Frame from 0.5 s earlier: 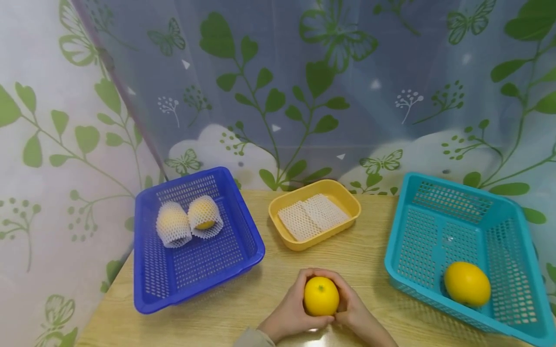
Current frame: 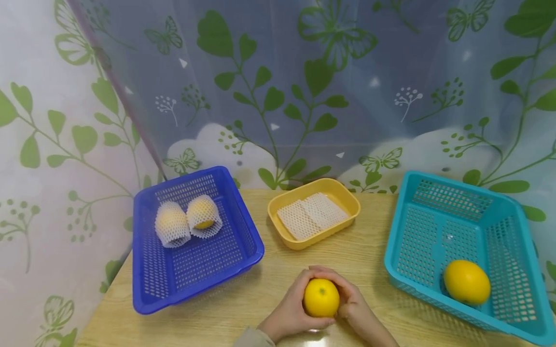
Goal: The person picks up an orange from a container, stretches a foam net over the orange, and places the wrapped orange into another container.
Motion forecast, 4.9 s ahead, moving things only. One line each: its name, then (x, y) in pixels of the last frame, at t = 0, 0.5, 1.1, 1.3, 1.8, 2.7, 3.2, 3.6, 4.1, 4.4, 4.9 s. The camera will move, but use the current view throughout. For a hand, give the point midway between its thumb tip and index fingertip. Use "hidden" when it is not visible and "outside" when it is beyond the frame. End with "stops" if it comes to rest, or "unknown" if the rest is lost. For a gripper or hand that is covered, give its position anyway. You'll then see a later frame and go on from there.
left hand: (327, 290) (329, 289) (328, 285) (328, 286) (322, 276) (311, 208) (315, 202) (312, 203) (310, 204) (312, 204) (315, 206)
right hand: (325, 289) (327, 286) (329, 267) (329, 265) (329, 255) (334, 211) (325, 195) (326, 199) (326, 205) (330, 204) (331, 200)

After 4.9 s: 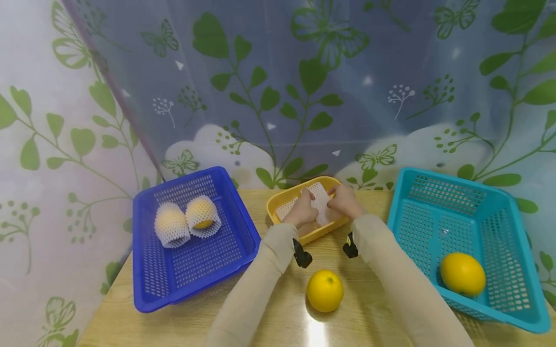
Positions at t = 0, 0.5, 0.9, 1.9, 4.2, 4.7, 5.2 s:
white foam net: (321, 202) (325, 189) (323, 179) (315, 232) (327, 271) (319, 279) (323, 279)
left hand: (312, 204) (316, 187) (305, 177) (311, 232) (318, 258) (305, 261) (298, 254)
right hand: (328, 198) (332, 182) (333, 174) (329, 225) (318, 257) (323, 253) (333, 247)

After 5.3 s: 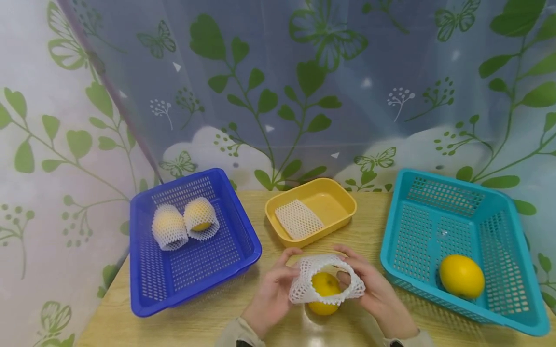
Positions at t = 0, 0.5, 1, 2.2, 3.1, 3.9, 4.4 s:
orange: (324, 293) (324, 293) (324, 293) (323, 288) (310, 279) (308, 278) (306, 279)
white foam net: (324, 280) (325, 288) (323, 292) (323, 292) (312, 284) stops
left hand: (298, 256) (300, 264) (300, 269) (325, 285) (313, 277) (310, 277) (309, 275)
right hand: (334, 249) (334, 259) (333, 266) (329, 268) (320, 263) stops

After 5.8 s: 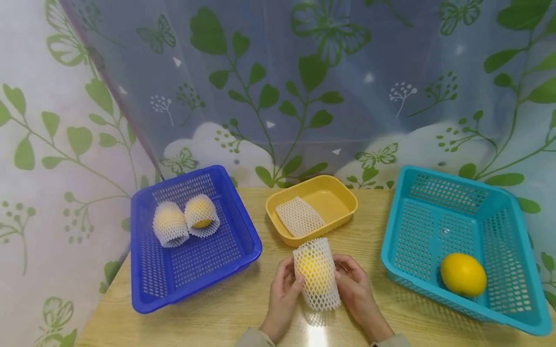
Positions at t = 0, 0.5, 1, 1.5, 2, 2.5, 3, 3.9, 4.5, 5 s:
orange: (314, 272) (310, 271) (303, 268) (267, 259) (206, 248) (175, 243) (181, 253) (179, 256) (178, 266) (178, 266)
white foam net: (316, 276) (312, 274) (305, 273) (270, 263) (208, 251) (176, 246) (182, 256) (185, 259) (179, 266) (179, 266)
left hand: (301, 259) (303, 260) (304, 259) (270, 248) (213, 237) (180, 238) (184, 245) (180, 237) (231, 222) (289, 223)
right hand: (329, 261) (326, 263) (320, 257) (298, 240) (268, 225) (251, 227) (254, 229) (254, 231) (264, 234) (304, 238)

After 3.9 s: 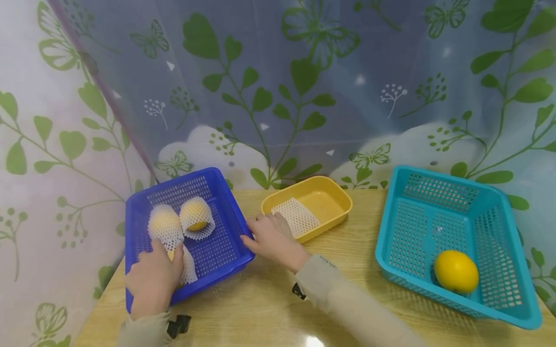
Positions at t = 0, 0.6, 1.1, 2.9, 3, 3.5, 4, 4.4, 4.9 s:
orange: (456, 272) (456, 272) (456, 272) hidden (452, 269) (453, 262) (449, 241) (439, 237) (411, 242)
left hand: (175, 239) (225, 223) (283, 223) (376, 237) (377, 237) (379, 236) (379, 232) (375, 235) (353, 246)
right hand: (249, 232) (259, 234) (298, 238) unknown

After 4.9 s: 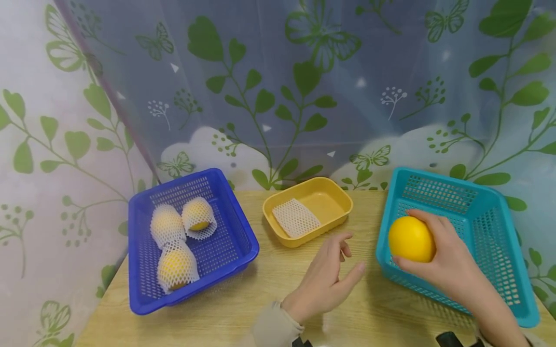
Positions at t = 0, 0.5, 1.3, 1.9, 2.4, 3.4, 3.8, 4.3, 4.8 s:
orange: (412, 241) (372, 248) (328, 288) (326, 297) (322, 295) stops
left hand: (355, 245) (328, 272) (319, 287) (328, 293) (325, 288) (323, 284) (328, 290) (326, 286) (325, 284)
right hand: (394, 231) (357, 240) (320, 272) (320, 275) (321, 271) (321, 274) (322, 272) stops

